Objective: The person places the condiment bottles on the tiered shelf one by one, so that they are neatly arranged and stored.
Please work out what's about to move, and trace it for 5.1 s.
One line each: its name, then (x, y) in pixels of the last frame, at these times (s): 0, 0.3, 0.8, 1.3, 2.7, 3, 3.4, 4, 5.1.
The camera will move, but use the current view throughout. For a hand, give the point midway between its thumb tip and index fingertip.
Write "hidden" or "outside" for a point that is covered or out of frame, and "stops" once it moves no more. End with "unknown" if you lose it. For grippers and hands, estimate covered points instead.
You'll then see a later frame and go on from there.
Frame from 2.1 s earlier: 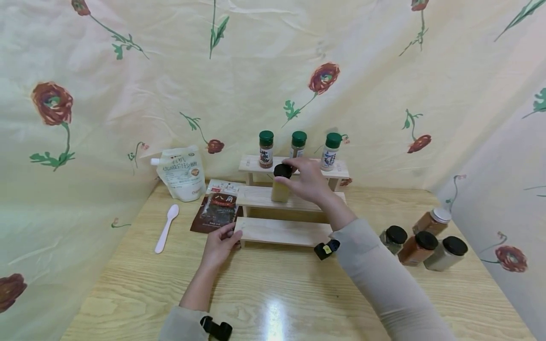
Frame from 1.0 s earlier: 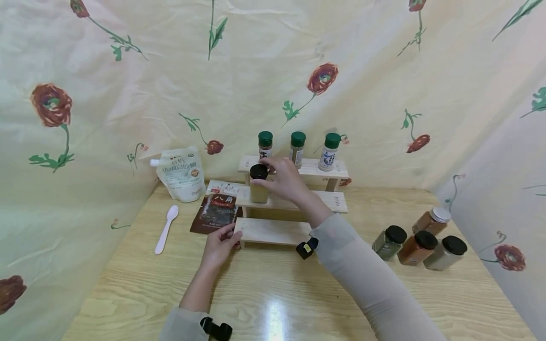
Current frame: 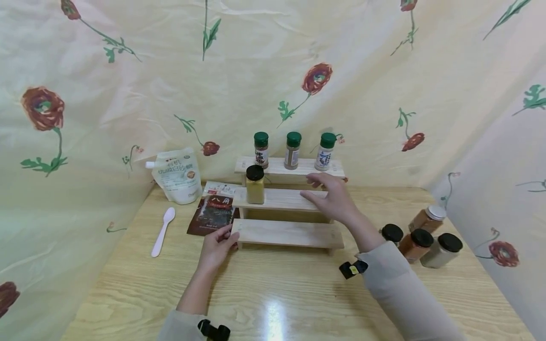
brown spice jar with silver lid: (427, 221) (427, 221) (427, 221) (427, 221) (427, 221) (426, 220) (425, 220) (422, 218) (386, 195)
right hand: (312, 186) (335, 186) (372, 182) (393, 183) (438, 196) (440, 200) (439, 206) (435, 206) (396, 184)

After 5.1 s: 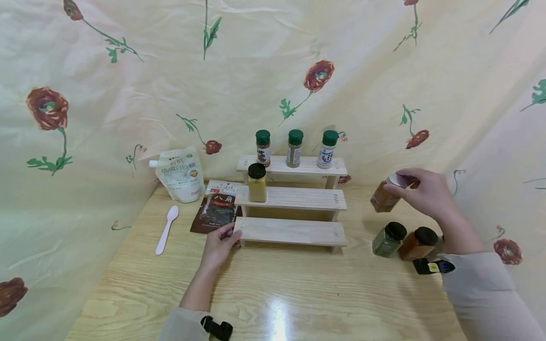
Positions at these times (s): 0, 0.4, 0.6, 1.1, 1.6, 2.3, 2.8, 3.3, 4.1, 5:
brown spice jar with silver lid: (387, 193) (372, 191) (365, 191) (348, 189) (327, 187) (307, 185) (293, 182) stops
right hand: (400, 182) (383, 179) (374, 178) (357, 175) (334, 173) (310, 171) (297, 170) (294, 172) (327, 177) (372, 186)

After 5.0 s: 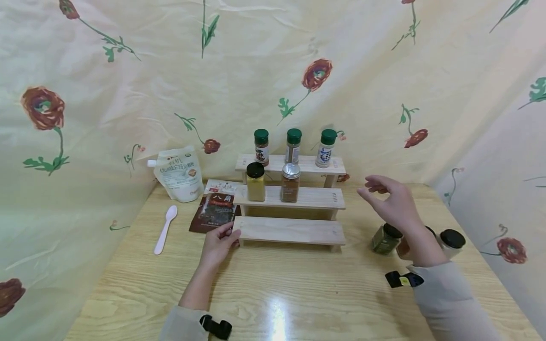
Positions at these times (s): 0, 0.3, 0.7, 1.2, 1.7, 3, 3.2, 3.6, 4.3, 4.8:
green herb jar with black lid: (386, 239) (386, 239) (386, 239) (392, 242) (390, 239) (373, 203) (371, 198) (361, 191) (344, 185) (331, 184)
right hand: (370, 185) (382, 193) (393, 204) (395, 226) (398, 229) (384, 193) (381, 188) (371, 181) (353, 173) (339, 172)

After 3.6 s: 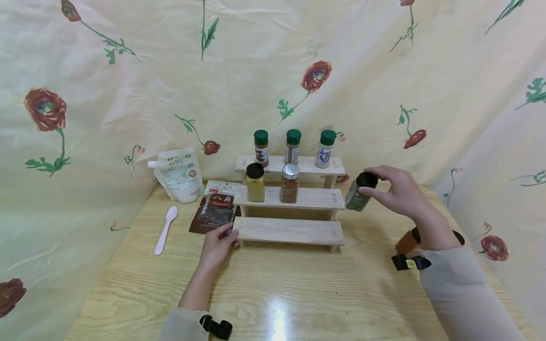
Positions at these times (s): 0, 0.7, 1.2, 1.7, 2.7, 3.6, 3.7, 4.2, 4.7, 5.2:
green herb jar with black lid: (360, 191) (343, 186) (330, 185) stops
orange-red spice jar with black lid: (409, 242) (409, 242) (409, 242) (409, 242) (409, 242) (409, 242) (409, 242) (409, 242) (409, 242) (428, 257)
right hand: (370, 182) (352, 174) (338, 173) (333, 174) (363, 183) (400, 205) (404, 208) (419, 217) (431, 227) (426, 234)

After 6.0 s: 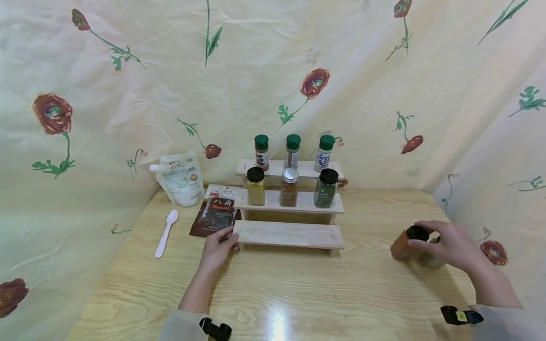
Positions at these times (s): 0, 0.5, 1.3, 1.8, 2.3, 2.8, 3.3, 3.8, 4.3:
orange-red spice jar with black lid: (409, 243) (398, 232) (378, 223) (364, 222) (347, 223) (320, 222) (297, 223) (283, 222) (275, 221)
right hand: (420, 233) (412, 222) (390, 212) (374, 212) (356, 213) (328, 215) (302, 215) (287, 212) (278, 211)

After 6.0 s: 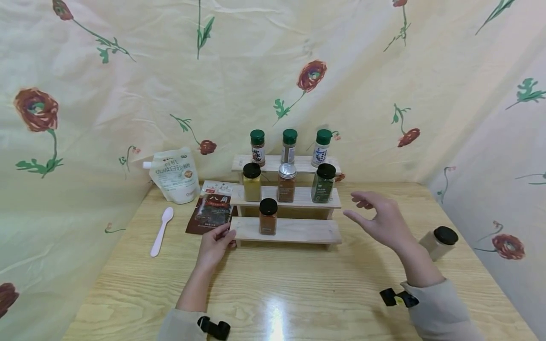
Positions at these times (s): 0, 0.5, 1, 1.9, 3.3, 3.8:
beige spice jar with black lid: (438, 243) (438, 243) (438, 243) (437, 244) (415, 237) (399, 226)
right hand: (357, 205) (391, 209) (427, 215) (450, 232) (424, 226) (409, 216)

